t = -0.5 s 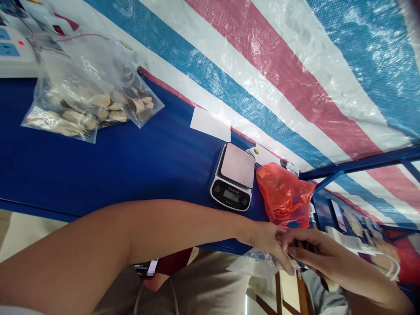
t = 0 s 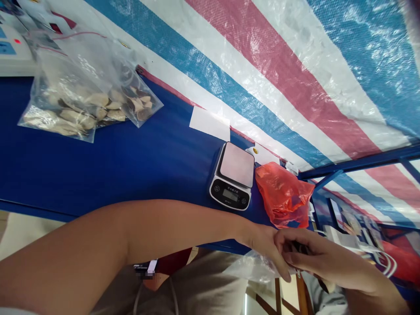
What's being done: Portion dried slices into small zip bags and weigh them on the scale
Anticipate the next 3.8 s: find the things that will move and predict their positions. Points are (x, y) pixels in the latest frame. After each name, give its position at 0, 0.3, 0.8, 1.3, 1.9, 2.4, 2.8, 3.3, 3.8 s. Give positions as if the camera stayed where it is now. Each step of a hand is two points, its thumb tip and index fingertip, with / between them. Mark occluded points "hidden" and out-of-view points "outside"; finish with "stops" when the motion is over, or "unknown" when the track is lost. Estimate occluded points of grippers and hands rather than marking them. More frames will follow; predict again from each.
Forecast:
small clear zip bag: (255, 267) (254, 267) (255, 266) (255, 265) (268, 269) (271, 264) (273, 255) (270, 258) (266, 262)
handful of dried slices: (299, 250) (298, 247) (301, 242) (312, 264) (319, 265) (317, 263) (322, 267) (311, 277) (310, 274)
right hand: (280, 254)/(281, 259) (281, 255)/(282, 254) (283, 240)/(277, 244) (294, 263)/(280, 255) (292, 264)/(290, 270) (289, 251)/(280, 254) (293, 254)/(286, 247) (291, 267)/(283, 259) (286, 264)/(277, 259)

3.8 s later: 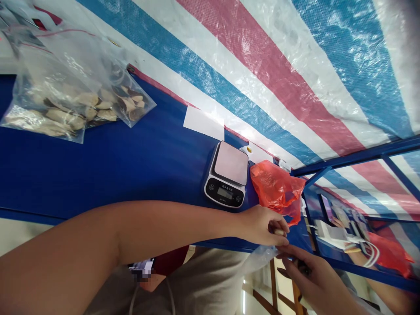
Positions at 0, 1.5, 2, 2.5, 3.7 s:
small clear zip bag: (261, 257) (274, 253) (263, 250) (263, 260) (258, 259)
handful of dried slices: (302, 266) hidden (319, 274) (309, 245) (304, 250)
left hand: (290, 247)/(289, 236) (293, 271)/(290, 221) (287, 277)/(293, 244) (285, 288)/(293, 260) unknown

